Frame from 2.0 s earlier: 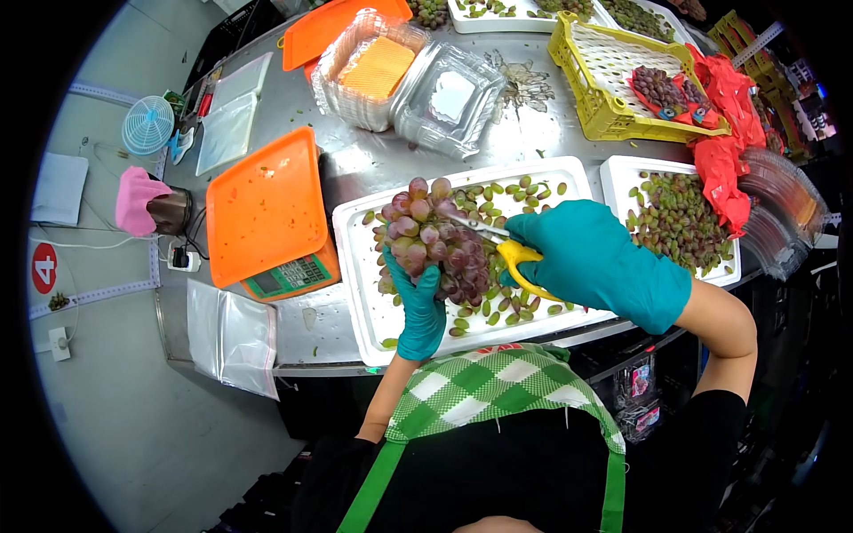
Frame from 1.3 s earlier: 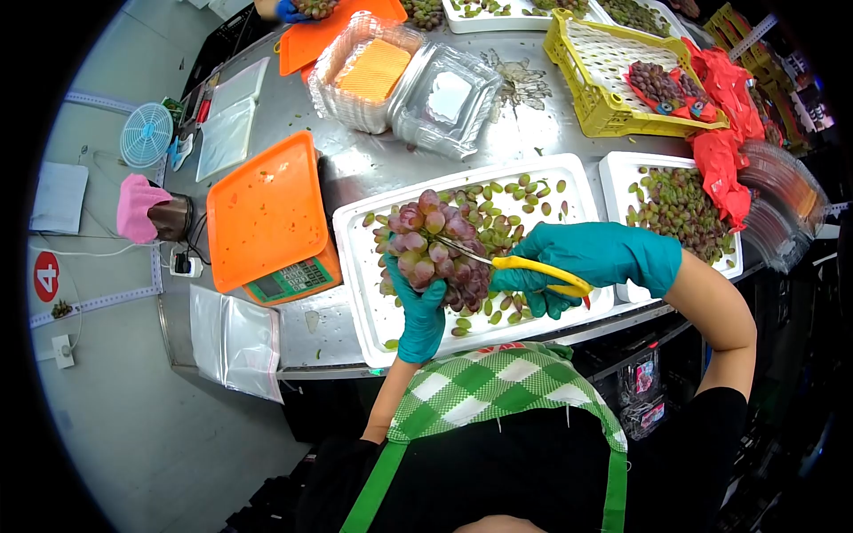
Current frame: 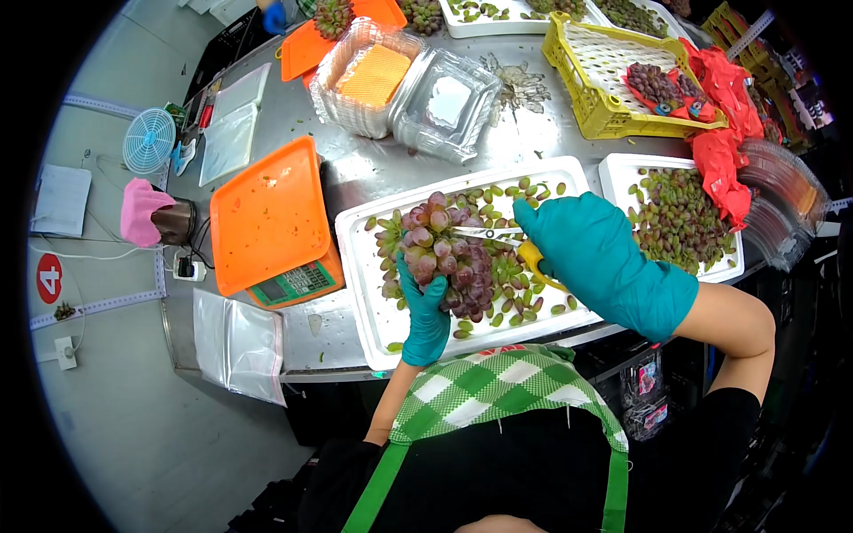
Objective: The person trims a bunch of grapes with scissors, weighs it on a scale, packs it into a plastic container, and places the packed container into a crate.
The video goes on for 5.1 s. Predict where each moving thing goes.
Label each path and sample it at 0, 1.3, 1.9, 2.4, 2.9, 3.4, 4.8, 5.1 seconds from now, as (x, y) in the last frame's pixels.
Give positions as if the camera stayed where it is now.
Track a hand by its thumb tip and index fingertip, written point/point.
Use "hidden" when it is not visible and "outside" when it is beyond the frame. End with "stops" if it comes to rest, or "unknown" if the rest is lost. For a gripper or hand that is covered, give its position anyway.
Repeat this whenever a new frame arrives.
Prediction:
bunch of red-green grapes: (448, 253) (444, 268) (438, 271) (439, 258) (420, 244) (435, 230) (433, 259) (436, 259)
yellow-handled scissors: (522, 247) (510, 270) (507, 249) (528, 256) (486, 252) (487, 248) (505, 267) (506, 268)
left hand: (443, 277)/(408, 244) (414, 287)/(422, 243) (393, 276)/(425, 234) (415, 277)/(417, 226) (380, 228)/(416, 186) (369, 243)/(410, 202) (381, 257)/(421, 211) (384, 260)/(422, 214)
right hand: (537, 254)/(524, 203) (525, 284)/(512, 243) (522, 266)/(506, 218) (536, 277)/(526, 231) (464, 280)/(478, 218) (477, 270)/(482, 217) (513, 288)/(509, 254) (510, 288)/(514, 258)

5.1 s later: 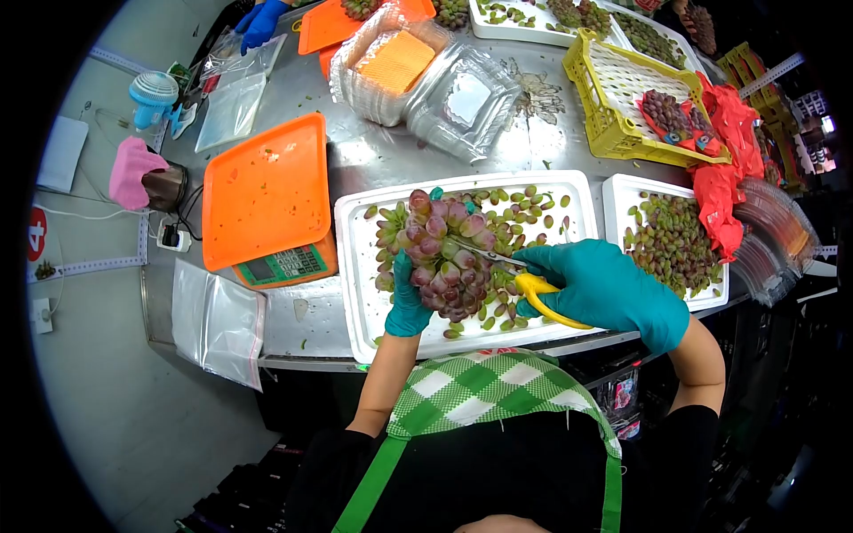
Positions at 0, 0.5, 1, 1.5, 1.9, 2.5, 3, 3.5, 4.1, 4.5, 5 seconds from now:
bunch of red-green grapes: (445, 257) (447, 255) (448, 256) (454, 255) (452, 255) (441, 264) (445, 264) (447, 255) (433, 263) (438, 261) (432, 246)
yellow-handled scissors: (521, 276) (522, 271) (531, 276) (538, 277) (533, 273) (521, 279) (524, 284) (530, 279) (520, 295) (524, 293) (552, 282)
left hand: (395, 253)/(434, 210) (401, 251)/(431, 213) (408, 254)/(427, 217) (431, 273)/(424, 211) (425, 267)/(423, 215) (400, 244)/(442, 210) (399, 246)/(443, 218) (401, 238)/(435, 215) (410, 248)/(439, 233) (406, 245)/(437, 227) (383, 237)/(411, 208)
right hand: (525, 296)/(529, 266) (523, 291)/(531, 269) (533, 299)/(536, 260) (538, 300)/(552, 280) (541, 285)/(540, 257) (523, 305)/(524, 267) (525, 312)/(527, 288) (527, 306)/(530, 274) (522, 322)/(527, 281) (532, 309)/(526, 269) (556, 296)/(556, 270)

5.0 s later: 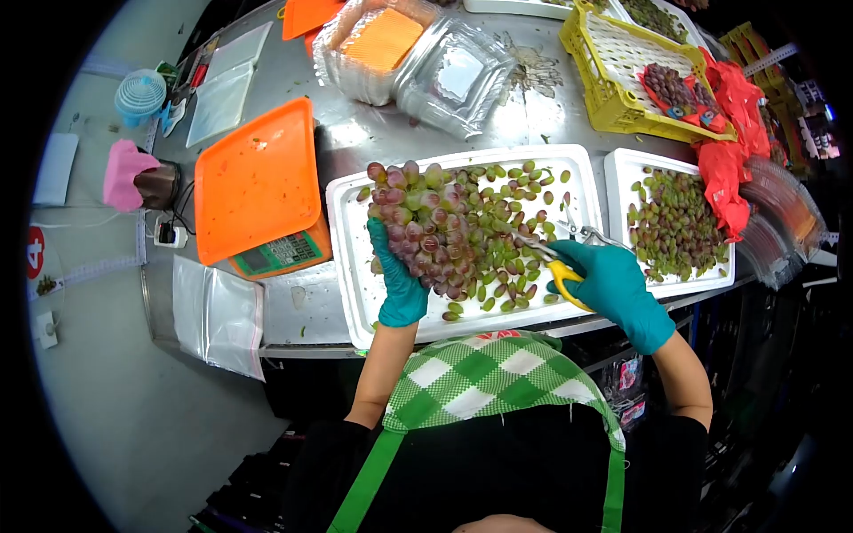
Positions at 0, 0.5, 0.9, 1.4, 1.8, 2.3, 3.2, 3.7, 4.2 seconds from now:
bunch of red-green grapes: (424, 228) (426, 231) (425, 232) (436, 243) (445, 244) (441, 236) (430, 234) (429, 233) (422, 234)
yellow-handled scissors: (552, 263) (516, 279) (528, 274) (540, 256) (493, 233) (485, 199) (470, 245) (466, 245) (512, 223)
left hand: (371, 222)/(401, 189) (380, 233)/(400, 202) (374, 228)/(395, 197) (384, 240)/(416, 207) (397, 231)/(432, 202) (408, 230)/(438, 208) (367, 240)/(405, 198) (380, 226)/(405, 201) (397, 227)/(418, 200)
right hand: (556, 278)/(556, 250) (524, 302)/(527, 261) (532, 292)/(528, 253) (532, 279)/(532, 232) (476, 259)/(484, 214) (470, 219)/(470, 196) (484, 257)/(475, 212) (468, 254)/(471, 208) (517, 239)/(508, 176)

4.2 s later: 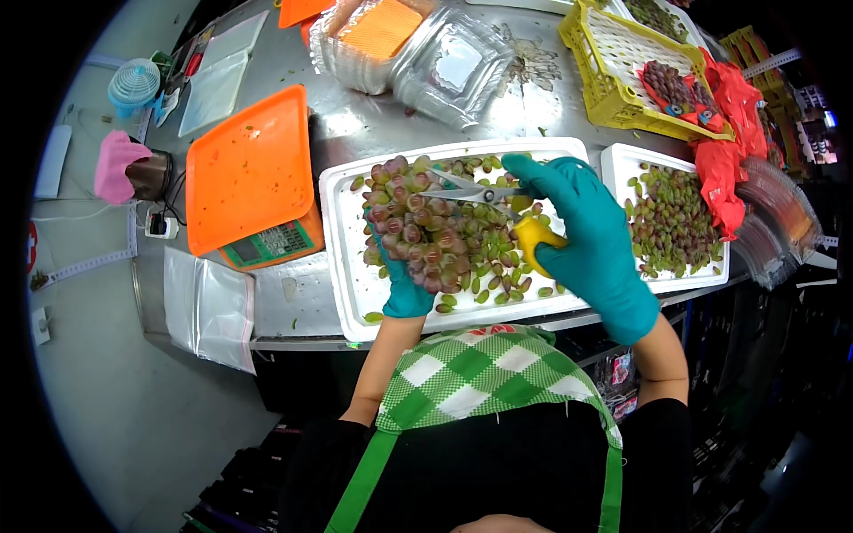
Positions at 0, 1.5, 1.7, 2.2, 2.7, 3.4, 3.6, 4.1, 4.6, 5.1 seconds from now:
yellow-handled scissors: (513, 213) (503, 252) (505, 252) (499, 246) (470, 234) (477, 226) (504, 237) (504, 263) (500, 260) (504, 266)
left hand: (391, 217)/(413, 189) (404, 221)/(427, 192) (382, 220)/(415, 189) (372, 220)/(403, 185) (380, 223)/(404, 191) (380, 220)/(409, 190) (384, 215)/(412, 187) (374, 224)/(403, 195) stops
right hand: (517, 230)/(510, 164) (538, 243)/(509, 203) (540, 247)/(517, 207) (494, 274)/(497, 229) (464, 249)/(472, 208) (461, 242)/(476, 203) (491, 252)/(497, 207) (523, 276)/(501, 233) (521, 274)/(502, 231) (523, 282)/(505, 236)

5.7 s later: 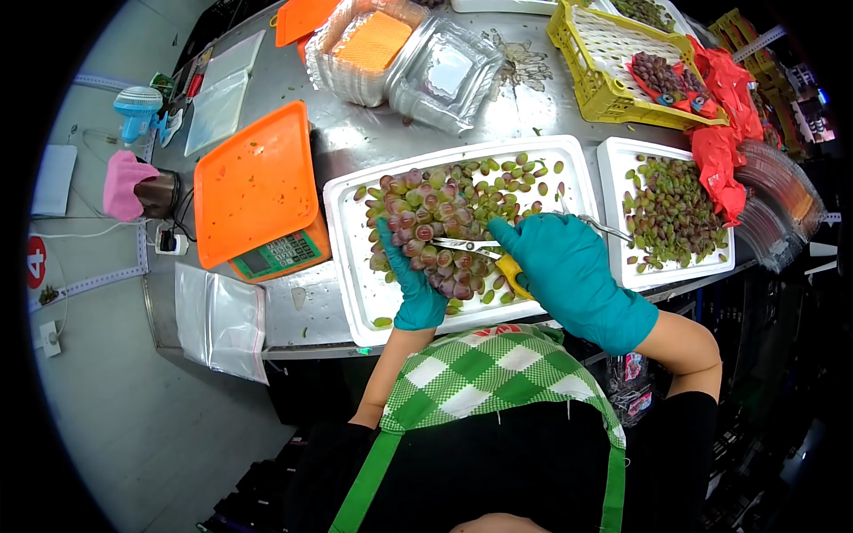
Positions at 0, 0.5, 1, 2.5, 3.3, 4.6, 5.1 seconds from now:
bunch of red-green grapes: (433, 231) (440, 231) (426, 232) (424, 234) (395, 225) (415, 223) (411, 224)
yellow-handled scissors: (498, 255) (500, 252) (515, 261) (523, 276) (520, 262) (509, 258) (539, 242)
left hand: (384, 229)/(411, 201) (391, 227)/(422, 203) (381, 229)/(408, 200) (368, 232)/(403, 192) (349, 229)/(374, 186) (361, 225)/(384, 188) (360, 221)/(391, 186)
right hand: (521, 256)/(500, 220) (534, 242)/(500, 211) (545, 259)/(523, 229) (551, 277)/(568, 269) (536, 266)/(557, 254) (529, 271)/(533, 250) (552, 251)/(540, 217)

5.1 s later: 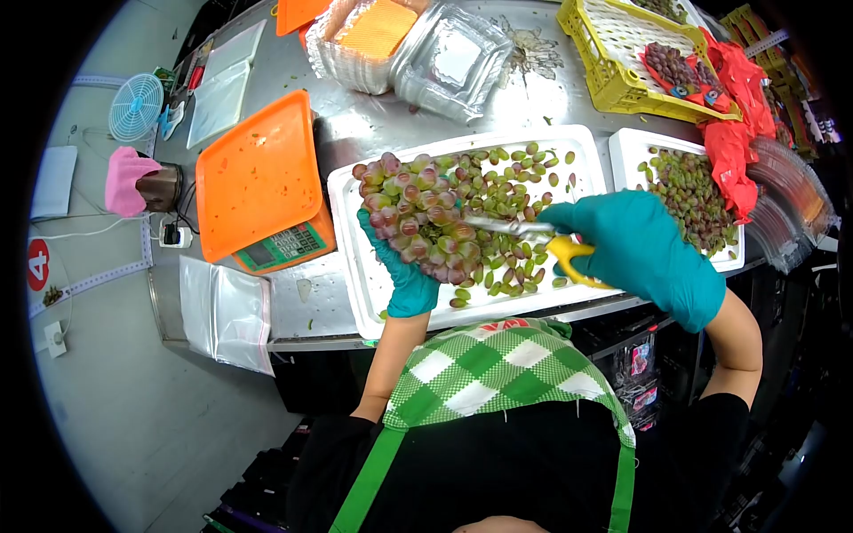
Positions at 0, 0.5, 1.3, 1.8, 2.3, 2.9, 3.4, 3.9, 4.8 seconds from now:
bunch of red-green grapes: (417, 217) (430, 219) (419, 219) (429, 223) (430, 222) (433, 222) (452, 229) (456, 229) (432, 230)
yellow-handled scissors: (550, 240) (529, 250) (581, 220) (521, 255) (519, 258) (515, 259) (459, 249) (456, 247) (526, 239)
left hand: (364, 215)/(396, 178) (375, 217)/(401, 182) (375, 213)/(410, 181) (378, 224)/(403, 191) (377, 227)/(399, 191) (384, 224)/(406, 190) (403, 225)/(428, 201) (417, 229)/(417, 206) (396, 221)/(411, 190)
right hand: (564, 250)/(552, 214) (549, 260)/(560, 242) (595, 224)/(585, 190) (537, 266)/(521, 230) (540, 273)/(537, 235) (539, 271)/(547, 258) (485, 249)/(452, 216) (473, 242)/(461, 216) (571, 222)/(528, 191)

